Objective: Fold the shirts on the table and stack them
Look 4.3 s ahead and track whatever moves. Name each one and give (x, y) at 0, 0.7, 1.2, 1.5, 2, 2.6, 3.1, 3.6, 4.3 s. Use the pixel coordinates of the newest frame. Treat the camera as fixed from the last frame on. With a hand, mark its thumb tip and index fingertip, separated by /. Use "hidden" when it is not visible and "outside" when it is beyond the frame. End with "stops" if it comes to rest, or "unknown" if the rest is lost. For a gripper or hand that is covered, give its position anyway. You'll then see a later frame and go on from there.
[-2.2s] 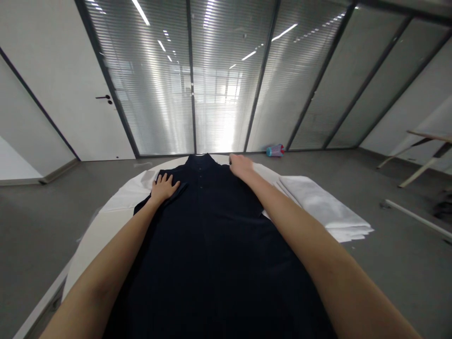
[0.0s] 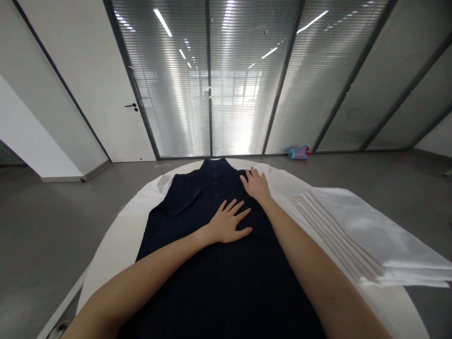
left hand: (252, 231)/(252, 209) (216, 173)/(216, 171) (210, 168)/(205, 157) (208, 170)/(211, 168) (224, 178)/(224, 172) (228, 177)/(225, 173) (227, 174)/(214, 167) (229, 174)/(215, 165) (233, 177)/(231, 170)
right hand: (241, 176)/(246, 170) (235, 183)/(238, 179) stops

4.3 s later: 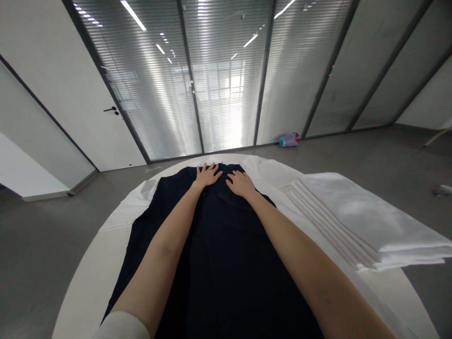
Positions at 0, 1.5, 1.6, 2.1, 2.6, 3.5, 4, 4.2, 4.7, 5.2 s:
navy blue collared shirt: (210, 243) (213, 275) (213, 275) (214, 281) (210, 294) outside outside outside outside outside
left hand: (222, 173)/(219, 166) (265, 256)/(255, 250) (292, 307)/(281, 290) outside outside unknown
right hand: (226, 180)/(228, 175) (228, 178)/(228, 173) (235, 174)/(232, 170) (255, 198)/(262, 194) (252, 194)/(258, 186) (286, 272)/(287, 259) outside outside outside outside

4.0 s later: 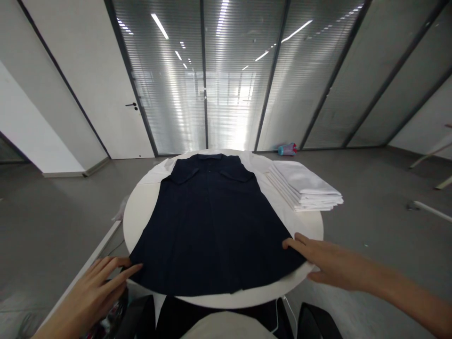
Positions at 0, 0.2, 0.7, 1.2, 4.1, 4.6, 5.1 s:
navy blue collared shirt: (210, 217) (210, 219) (210, 222) (209, 227) (198, 226) (191, 218) (192, 215)
left hand: (124, 280)/(141, 268) (125, 279)/(140, 267) (120, 277)/(129, 271) (108, 284)/(120, 277) unknown
right hand: (310, 274)/(285, 250) (300, 267)/(289, 263) (291, 270)/(290, 275) (301, 281)/(296, 282) (211, 159)/(214, 157) (210, 156)/(213, 159) (209, 160)/(212, 160)

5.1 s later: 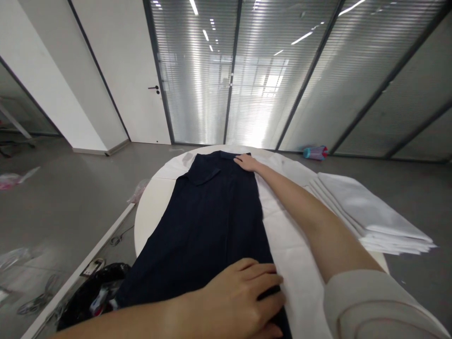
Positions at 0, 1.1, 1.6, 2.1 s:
navy blue collared shirt: (210, 226) (210, 223) (210, 221) (214, 236)
left hand: (283, 338)/(284, 296) (277, 320)/(300, 323) (267, 307)/(288, 320) unknown
right hand: (233, 159)/(236, 159) (232, 160)/(238, 155) (233, 157)/(239, 153) (172, 225)/(170, 225)

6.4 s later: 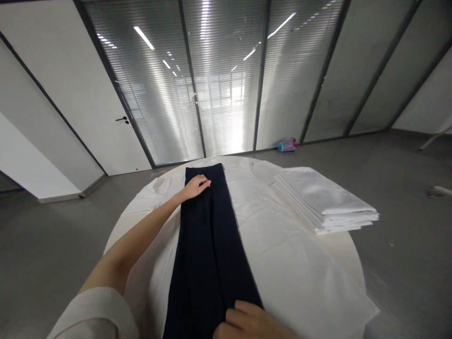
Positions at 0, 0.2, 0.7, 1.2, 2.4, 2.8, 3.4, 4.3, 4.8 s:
navy blue collared shirt: (208, 240) (208, 240) (208, 240) (208, 240) (208, 240) (208, 240) (208, 240) (212, 249) (211, 251)
left hand: (209, 181)/(209, 186) (216, 196)/(211, 200) (230, 210)/(233, 203) (238, 224)/(244, 210) (225, 275)/(230, 242) (224, 286)/(233, 257) outside outside outside
right hand: outside outside outside outside outside outside (267, 300)/(234, 308) outside outside

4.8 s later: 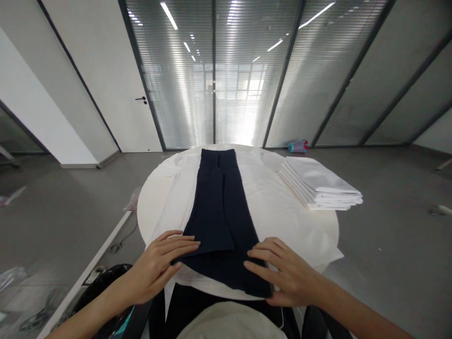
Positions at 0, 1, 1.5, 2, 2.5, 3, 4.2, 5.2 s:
navy blue collared shirt: (220, 215) (221, 216) (221, 216) (220, 187) stops
left hand: (181, 262)/(200, 247) (188, 250)/(214, 233) (195, 246)/(215, 230) (199, 195)/(191, 185) (200, 198)/(195, 185) (194, 216)/(194, 205) (220, 206)/(223, 189) (228, 175)/(229, 169)
right hand: (262, 289)/(245, 266) (262, 241)/(241, 231) (256, 232)/(241, 229) (247, 206)/(246, 198) (249, 212)/(244, 199) (248, 211)/(244, 199) (222, 202)/(221, 189) (204, 209)/(209, 204)

